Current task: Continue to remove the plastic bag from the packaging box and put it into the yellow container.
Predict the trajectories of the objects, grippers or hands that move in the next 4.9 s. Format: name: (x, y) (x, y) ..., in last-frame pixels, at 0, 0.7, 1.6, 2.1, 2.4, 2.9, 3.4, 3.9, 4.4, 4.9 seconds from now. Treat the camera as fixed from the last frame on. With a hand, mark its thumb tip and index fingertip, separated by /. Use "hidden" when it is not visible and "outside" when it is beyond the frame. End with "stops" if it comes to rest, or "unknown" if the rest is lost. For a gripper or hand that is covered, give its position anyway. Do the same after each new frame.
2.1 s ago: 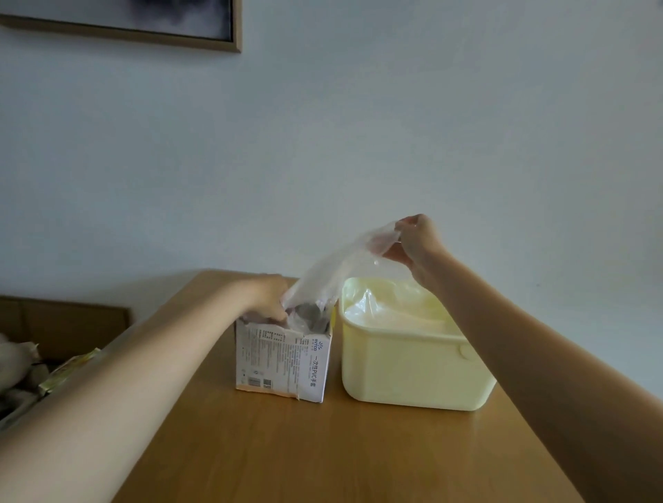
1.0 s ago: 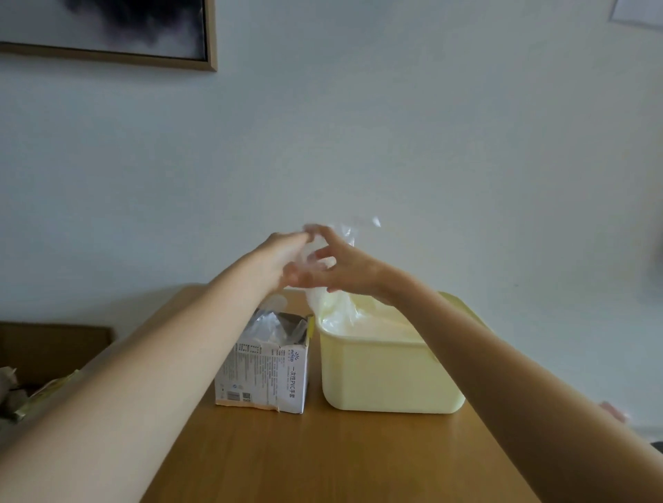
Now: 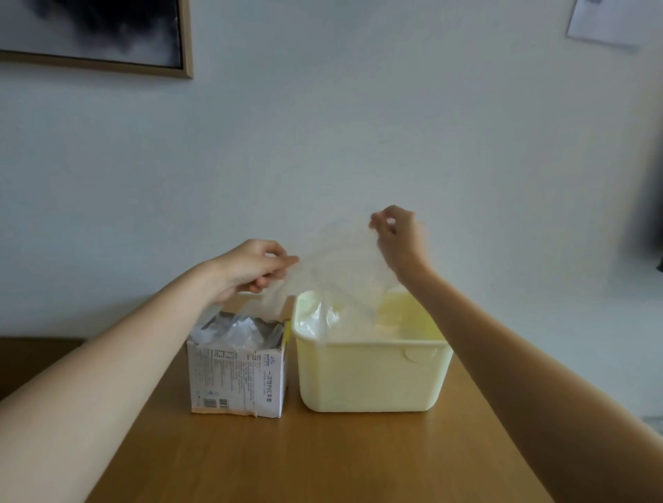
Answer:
clear plastic glove: (334, 275) (374, 323) (354, 326) (350, 323) hidden hidden hidden hidden hidden hidden
clear plastic glove: hidden hidden hidden hidden hidden (270, 305) (289, 282) (340, 285) (339, 258) (356, 259)
left hand: (298, 261)/(289, 266) (332, 341)/(341, 340) (333, 334)/(339, 336) (269, 287)/(283, 292) (278, 334)/(276, 334) (259, 336)/(246, 345) (256, 353)/(254, 350) (329, 273)/(331, 258) (318, 234)/(311, 243) (270, 233)/(270, 223)
right hand: (377, 216)/(369, 226) (419, 303)/(414, 295) (361, 337)/(365, 327) (323, 297)/(315, 286) (268, 325)/(279, 325) (293, 285)/(296, 284) (353, 228)/(345, 216) (353, 203)/(342, 196) (341, 243)/(345, 262) (369, 215)/(353, 211)

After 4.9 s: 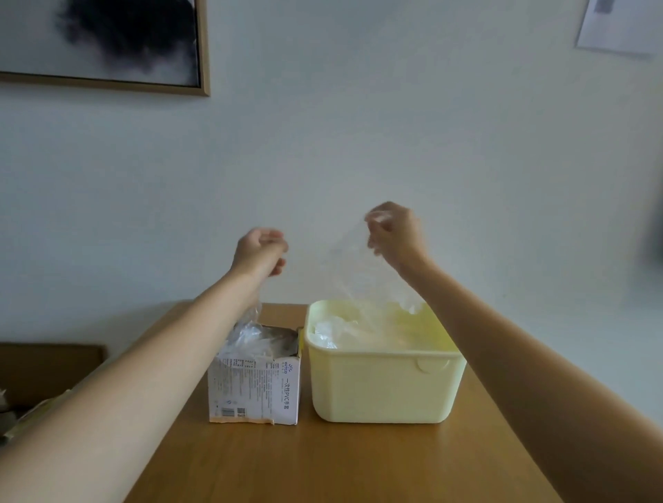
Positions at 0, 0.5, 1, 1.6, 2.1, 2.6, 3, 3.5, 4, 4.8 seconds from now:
clear plastic glove: (368, 270) (352, 290) (343, 276) (379, 330) (374, 334) (357, 332) hidden hidden hidden hidden
clear plastic glove: hidden hidden hidden hidden hidden hidden hidden (276, 302) (344, 291) (316, 272)
left hand: (283, 244)/(284, 235) (334, 248)/(343, 260) (335, 262)/(325, 265) (357, 342)/(370, 315) (365, 355)/(361, 342) (339, 308)/(344, 304) (248, 302)/(248, 301) (265, 334)/(260, 344) (263, 343)/(265, 336) (309, 246)/(297, 256)
right hand: (380, 227)/(364, 223) (350, 231)/(317, 225) (364, 222)/(360, 238) (404, 312)/(405, 305) (385, 352)/(397, 353) (380, 343)/(392, 329) (261, 312)/(262, 301) (306, 272)/(298, 275) (379, 226)/(369, 220) (337, 253)/(342, 262)

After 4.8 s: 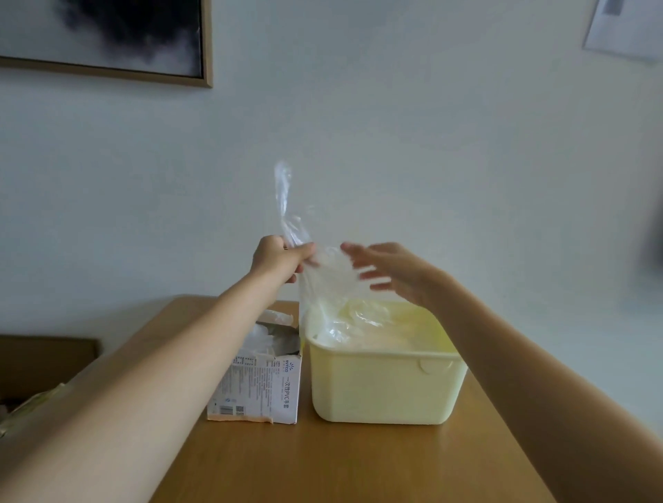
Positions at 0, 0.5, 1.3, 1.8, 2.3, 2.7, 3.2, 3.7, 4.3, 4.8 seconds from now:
clear plastic glove: (319, 270) (327, 260) (353, 310) (375, 331) (370, 335) (350, 328) hidden hidden hidden hidden
clear plastic glove: hidden hidden hidden hidden hidden hidden (262, 322) (276, 290) (346, 286) (330, 257)
left hand: (312, 243)/(300, 252) (269, 234)/(264, 235) (294, 237)/(298, 243) (353, 351)/(357, 339) (351, 354)/(352, 355) (314, 299)/(322, 302) (251, 317)/(260, 314) (236, 332)/(244, 337) (348, 274)/(344, 274) (328, 246)/(322, 248)
right hand: (341, 250)/(346, 260) (375, 228)/(372, 233) (409, 283)/(408, 283) (403, 300)/(412, 283) (392, 344)/(407, 347) (385, 348)/(386, 327) (270, 309)/(277, 310) (328, 248)/(321, 246) (330, 235)/(322, 239) (351, 259)/(354, 265)

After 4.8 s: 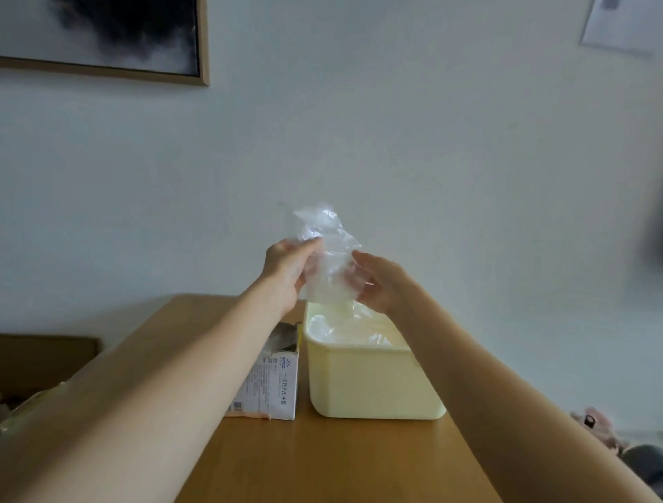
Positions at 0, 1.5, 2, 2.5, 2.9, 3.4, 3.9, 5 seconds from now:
clear plastic glove: (326, 254) (367, 332) (365, 331) hidden hidden hidden hidden hidden
clear plastic glove: hidden hidden hidden hidden (265, 327) (286, 291) (324, 280) (384, 321)
left hand: (324, 243)/(318, 245) (351, 341)/(350, 333) (350, 341)/(362, 315) (259, 315)/(268, 311) (258, 330)/(260, 326) (255, 346)/(239, 338) (333, 269)/(332, 272) (357, 341)/(369, 317)
right hand: (348, 256)/(351, 262) (379, 336)/(394, 333) (377, 339)/(385, 336) (260, 315)/(273, 323) (272, 303)/(272, 316) (331, 255)/(330, 249) (330, 220)/(335, 218) (423, 311)/(421, 316)

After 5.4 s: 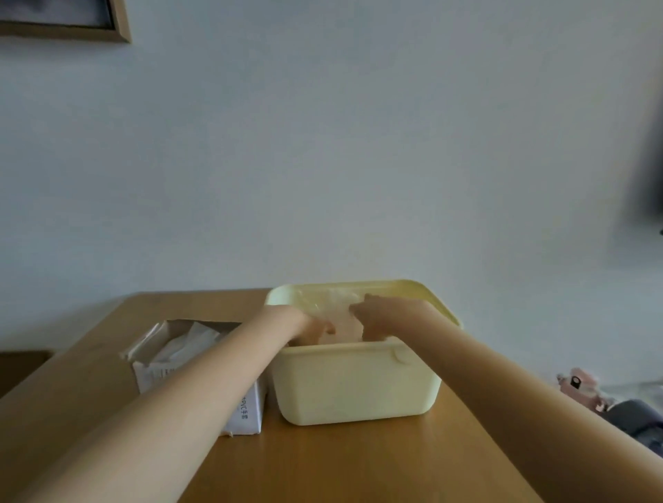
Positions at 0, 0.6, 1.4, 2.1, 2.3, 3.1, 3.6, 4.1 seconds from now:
clear plastic glove: hidden hidden hidden (196, 308) (213, 284) (283, 257) (267, 270) (294, 282)
left hand: (320, 346)/(329, 333) (318, 332)/(330, 315) (221, 343)/(226, 339) (211, 342)/(211, 354) (202, 353)/(197, 358) (236, 234)/(220, 247) (238, 183)/(236, 191) (267, 273)/(266, 272)
right hand: (359, 336)/(354, 318) (354, 298)/(360, 279) (220, 319)/(239, 312) (232, 254)/(225, 257) (273, 184)/(264, 190) (352, 226)/(363, 218) (277, 231)/(281, 256) (316, 232)/(315, 256)

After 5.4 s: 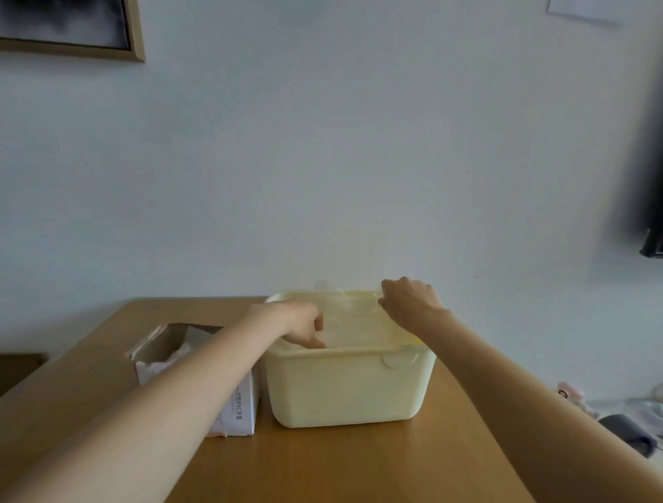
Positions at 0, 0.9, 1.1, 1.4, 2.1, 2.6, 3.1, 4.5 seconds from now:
clear plastic glove: (352, 322) (331, 336) (333, 335) (318, 333) hidden hidden hidden hidden
clear plastic glove: hidden hidden hidden hidden (203, 343) (223, 341) (261, 287) (313, 306)
left hand: (324, 345)/(319, 327) (308, 354)/(314, 353) (307, 356)/(317, 348) (286, 316)/(301, 315) (185, 338)/(201, 330) (201, 355)/(203, 362) (202, 357)/(191, 365) (289, 239)/(292, 234)
right hand: (386, 294)/(391, 299) (351, 347)/(358, 336) (354, 347)/(369, 339) (349, 311)/(335, 310) (199, 318)/(192, 321) (243, 313)/(235, 317) (309, 222)/(295, 222) (359, 271)/(368, 273)

